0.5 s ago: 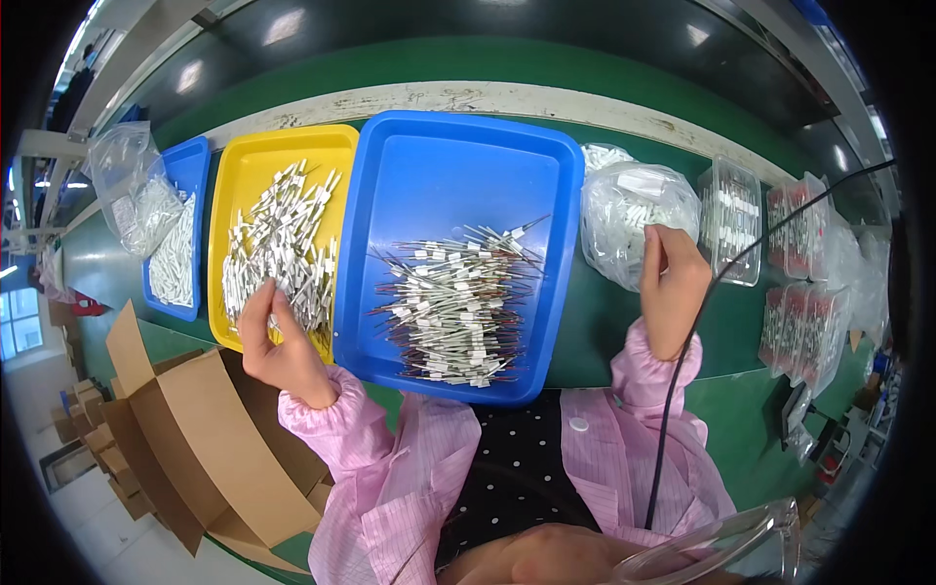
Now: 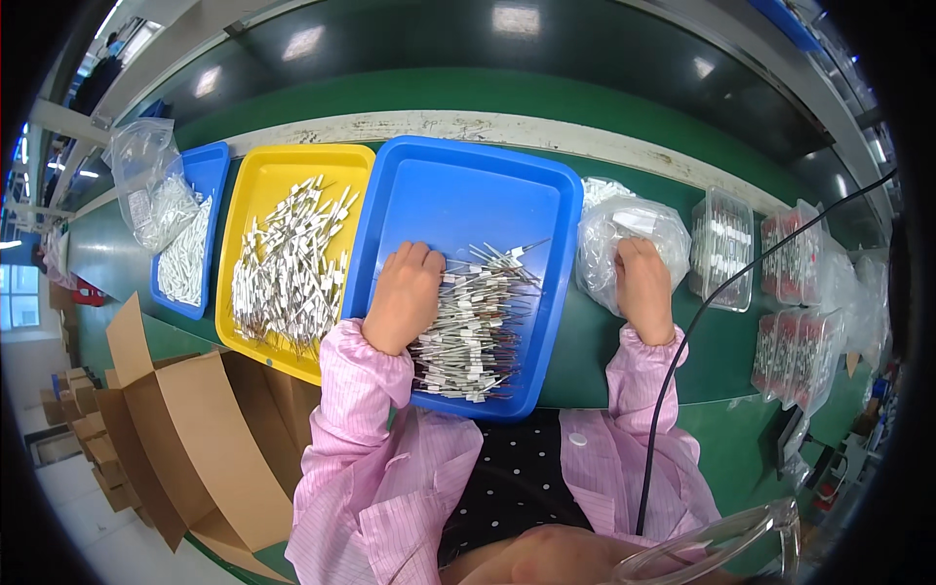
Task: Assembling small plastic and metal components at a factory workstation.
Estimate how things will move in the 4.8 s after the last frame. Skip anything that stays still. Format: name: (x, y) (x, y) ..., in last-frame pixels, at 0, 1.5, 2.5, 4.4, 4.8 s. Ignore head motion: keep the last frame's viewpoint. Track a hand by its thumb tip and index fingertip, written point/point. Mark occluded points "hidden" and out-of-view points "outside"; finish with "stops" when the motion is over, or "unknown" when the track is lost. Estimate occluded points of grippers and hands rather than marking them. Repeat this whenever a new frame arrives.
thin wire component with white tag: (516, 252) (516, 252) (528, 228) (541, 348) (538, 350)
left hand: (430, 277)/(438, 269) (480, 377)/(511, 373) (523, 232)/(524, 224) (523, 351)/(525, 337) (522, 353)/(525, 340)
right hand: (623, 264)/(623, 256) (518, 376)/(514, 361) (634, 259)/(636, 255) (551, 353)/(550, 333) (543, 354)/(541, 341)

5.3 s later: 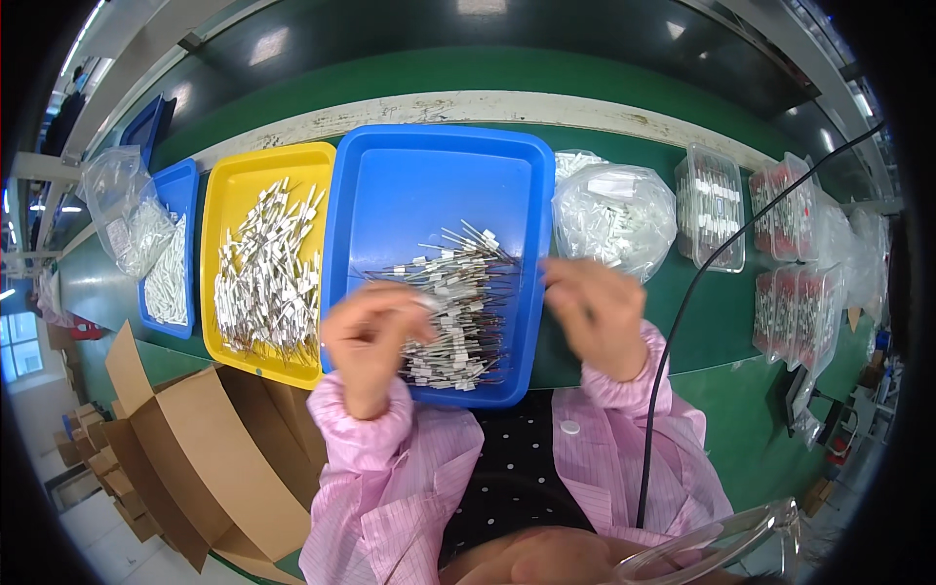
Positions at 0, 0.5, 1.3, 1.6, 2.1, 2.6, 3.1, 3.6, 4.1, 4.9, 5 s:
thin wire component with white tag: hidden hidden hidden (487, 230) (498, 274) (503, 282) (527, 310) hidden hidden hidden hidden
thin wire component with white tag: hidden hidden hidden hidden (468, 228) (468, 228) (468, 228) (468, 228) (472, 249) (482, 291) (480, 286)
left hand: (413, 307)/(416, 298) (483, 267)/(501, 241) (484, 254)/(500, 242) (479, 228)/(489, 214) (481, 276)/(493, 263) (488, 279)/(500, 272) (509, 309)/(527, 302) (301, 244)/(301, 219) (453, 227)/(459, 217) (465, 288)/(476, 274) (466, 282)/(474, 270)
right hand: (551, 282)/(552, 273) (605, 235)/(600, 224) (614, 218)/(617, 208) (584, 247)/(580, 236) (547, 286)/(546, 270) (548, 289)/(551, 275) (542, 310)/(543, 303) (614, 231)/(612, 211) (607, 234)/(604, 224) (546, 294)/(540, 275) (544, 297)/(536, 279)

